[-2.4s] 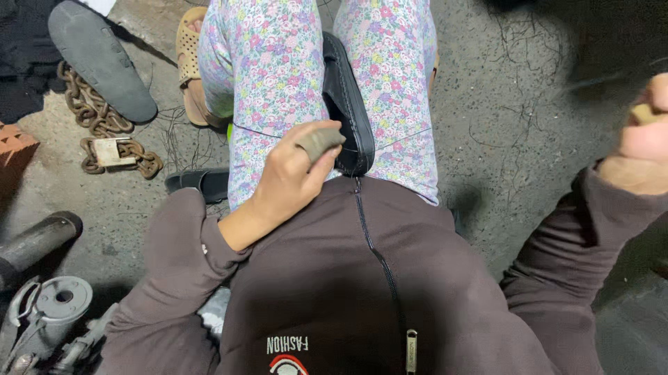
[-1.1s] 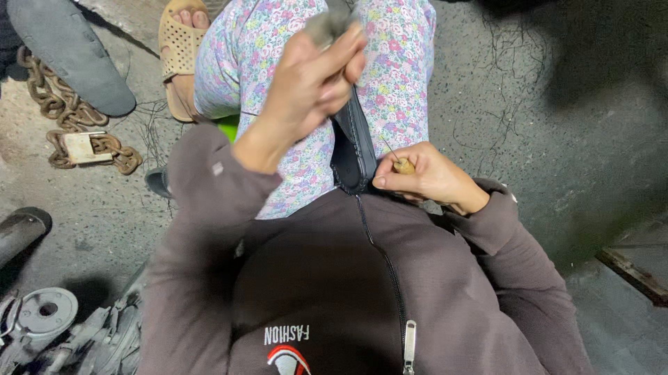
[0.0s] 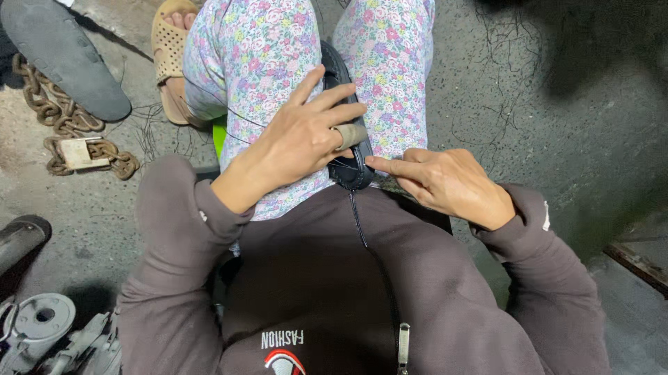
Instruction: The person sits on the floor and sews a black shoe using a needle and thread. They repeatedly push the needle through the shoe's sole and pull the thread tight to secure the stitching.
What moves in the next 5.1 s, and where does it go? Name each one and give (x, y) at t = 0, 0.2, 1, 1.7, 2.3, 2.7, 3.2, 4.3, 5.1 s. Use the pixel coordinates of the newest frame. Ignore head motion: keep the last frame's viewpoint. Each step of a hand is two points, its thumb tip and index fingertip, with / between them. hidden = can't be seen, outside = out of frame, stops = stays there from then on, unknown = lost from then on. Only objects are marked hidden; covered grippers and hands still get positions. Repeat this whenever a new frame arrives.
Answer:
black leather sandal: (344, 115) (347, 113) (343, 112) (343, 100) (368, 87) (363, 89) (361, 81) stops
wooden-handled sewing awl: (402, 170) (399, 169) (391, 166) (402, 192) (402, 178) (396, 177) (394, 169) (395, 177) (393, 180)
black sewing thread: (242, 121) (243, 122) (237, 117) (227, 150) (250, 155) (264, 159) (281, 163) (278, 185) (284, 196)
left hand: (351, 149)/(346, 139) (355, 144)/(361, 137) (360, 150)/(341, 133) (354, 111)/(363, 104) (364, 101)/(390, 89) (350, 111)/(381, 91) (314, 184)/(317, 175) (339, 204)/(346, 193) (365, 190)/(362, 173)
right hand: (403, 176)/(371, 160) (403, 180)/(371, 160) (383, 176)/(366, 168) (399, 198)/(383, 187) (400, 183)/(385, 173) (395, 178)/(379, 169) (396, 173)/(380, 163) (395, 179)/(380, 170) (396, 182)/(380, 170)

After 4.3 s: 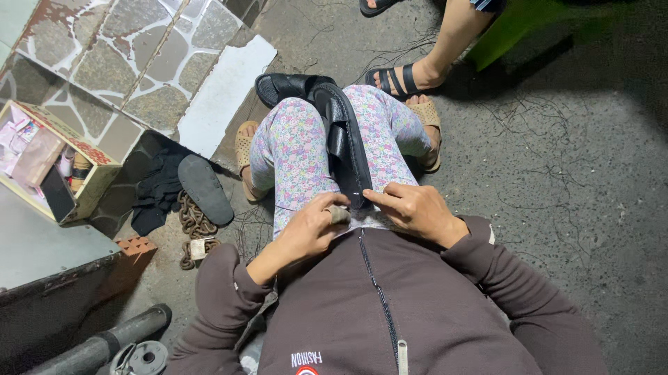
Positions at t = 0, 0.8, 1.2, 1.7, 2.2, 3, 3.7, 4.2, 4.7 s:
wooden-handled sewing awl: (380, 200) (380, 203) (378, 200) (389, 203) (410, 218) (381, 207) (458, 159) (395, 181) (393, 179)
black sewing thread: (292, 209) (296, 216) (291, 211) (292, 205) (293, 197) (292, 199) (373, 189) (369, 178) (361, 172)
left hand: (343, 228)/(346, 218) (361, 215)/(356, 202) (355, 204)/(347, 191) (359, 199)/(354, 185) (349, 210)/(346, 204) (354, 202)/(354, 206) (347, 197)/(349, 192) (335, 212)/(334, 208) (358, 118)/(360, 125)
right hand: (382, 202)/(366, 196) (384, 205)/(367, 196) (383, 200)/(365, 194) (405, 214)/(377, 197) (394, 230)/(390, 207) (380, 210)/(375, 202) (442, 161)/(445, 135) (377, 193)/(378, 187) (372, 196)/(379, 197)

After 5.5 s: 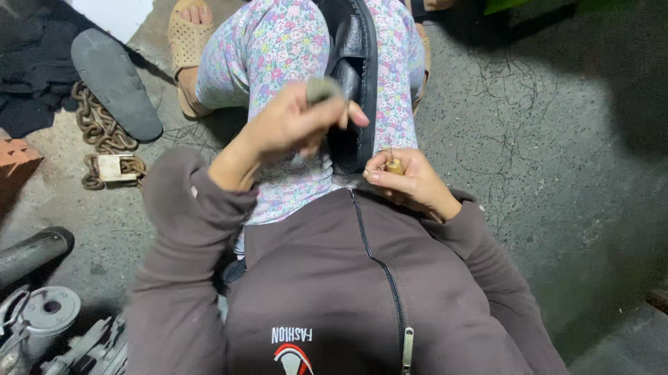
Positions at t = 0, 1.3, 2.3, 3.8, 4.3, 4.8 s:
black sewing thread: (357, 156) (266, 137) stops
left hand: (353, 106)/(353, 123) (365, 174)/(355, 127) (365, 168)/(355, 131) stops
right hand: (368, 178)/(368, 173) (393, 171)/(371, 154) (399, 169)/(372, 151) stops

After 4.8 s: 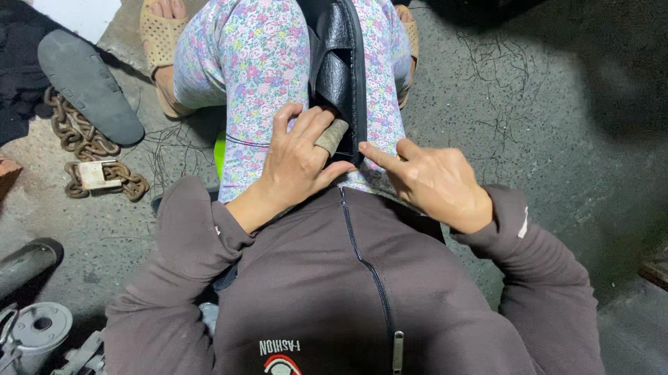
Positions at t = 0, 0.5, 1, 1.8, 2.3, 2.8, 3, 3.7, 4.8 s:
black leather sandal: (338, 78) (335, 77) (334, 76) (341, 93) stops
wooden-handled sewing awl: (388, 162) (384, 156) (374, 156) (373, 170) (374, 171) (398, 177) (417, 186) (378, 203) (425, 153)
black sewing thread: (247, 143) (247, 143) (247, 143) (249, 165) (252, 164) (258, 164) (364, 167) (272, 163) (385, 157)
left hand: (355, 166)/(344, 126) (359, 162)/(343, 121) (354, 167)/(337, 125) (311, 193)/(309, 199) (338, 164)/(335, 154) (346, 164)/(340, 143) (348, 151)/(342, 138) (357, 185)/(349, 183) (323, 165)/(334, 157)
right hand: (392, 165)/(362, 145) (385, 158)/(359, 149) (372, 157)/(354, 153) (373, 173)/(354, 167) (374, 173)/(355, 165) (415, 192)/(383, 168) (432, 198)/(402, 175) (360, 209)/(357, 199) (404, 159)/(405, 128)

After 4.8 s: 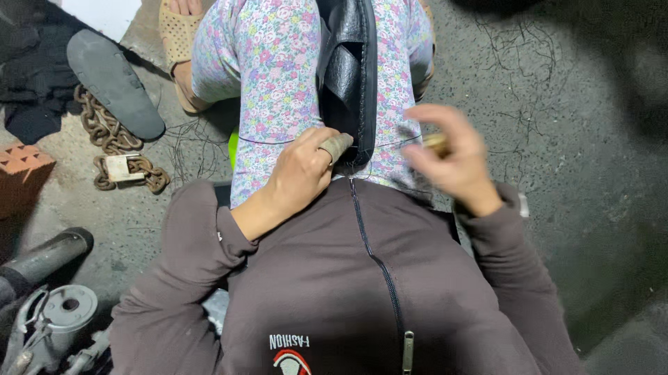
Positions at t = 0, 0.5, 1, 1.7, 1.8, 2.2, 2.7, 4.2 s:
black leather sandal: (348, 79) (345, 60) (345, 60) (345, 60) (345, 60) (345, 60) (350, 62) (346, 84)
wooden-handled sewing awl: (433, 141) (399, 144) (401, 139) (414, 134) (408, 128) (399, 146) (397, 145) (383, 157)
black sewing thread: (390, 145) (331, 156) (367, 114) (255, 119) (334, 132) (288, 134) (258, 125) (251, 140)
left hand: (330, 155)/(341, 147) (312, 174)/(316, 175) (397, 11)/(395, 13) (354, 158)/(358, 164) (314, 118)/(320, 123) (228, 67)/(222, 74) (367, 155)/(331, 136) (321, 167)/(309, 166)
right hand: (411, 147)/(412, 116) (371, 154)/(371, 153) (370, 152)/(377, 155) (383, 145)/(382, 146) (393, 135)/(379, 118) (398, 151)/(373, 135) (399, 150)/(369, 135) (386, 161)/(367, 155)

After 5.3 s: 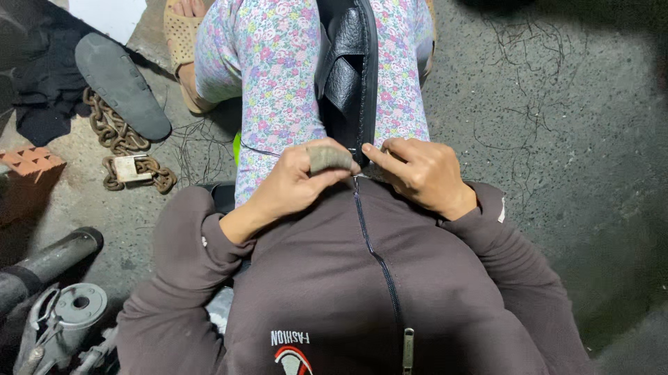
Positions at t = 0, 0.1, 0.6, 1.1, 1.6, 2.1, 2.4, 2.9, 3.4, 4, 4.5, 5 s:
wooden-handled sewing awl: (384, 155) (383, 154) (396, 158) (433, 177) (405, 181) (387, 170) (427, 171) (469, 128) (400, 138) (404, 140) (400, 131) (408, 116)
black sewing thread: (261, 150) (260, 150) (261, 151) (380, 162) (282, 153) (353, 162) (386, 151) (392, 140) (363, 151) (358, 118) (329, 98) (286, 93)
left hand: (350, 171)/(358, 168) (346, 156)/(350, 151) (351, 161)/(346, 139) (337, 140)/(340, 128) (361, 169)/(355, 166) (349, 160)/(350, 163) (340, 158)/(343, 160) (349, 153)/(342, 151) (345, 167)/(345, 162) (351, 46)/(349, 49) outside (257, 79)/(260, 84)
right hand: (385, 156)/(366, 151) (385, 156)/(366, 150) (394, 166)/(370, 150) (423, 189)/(406, 159) (378, 181)/(376, 177) (383, 172)/(384, 167) (421, 155)/(415, 150) (443, 127)/(446, 106) (379, 147)/(379, 142) (374, 154)/(378, 155) (372, 148)/(377, 151) (399, 131)/(382, 107)

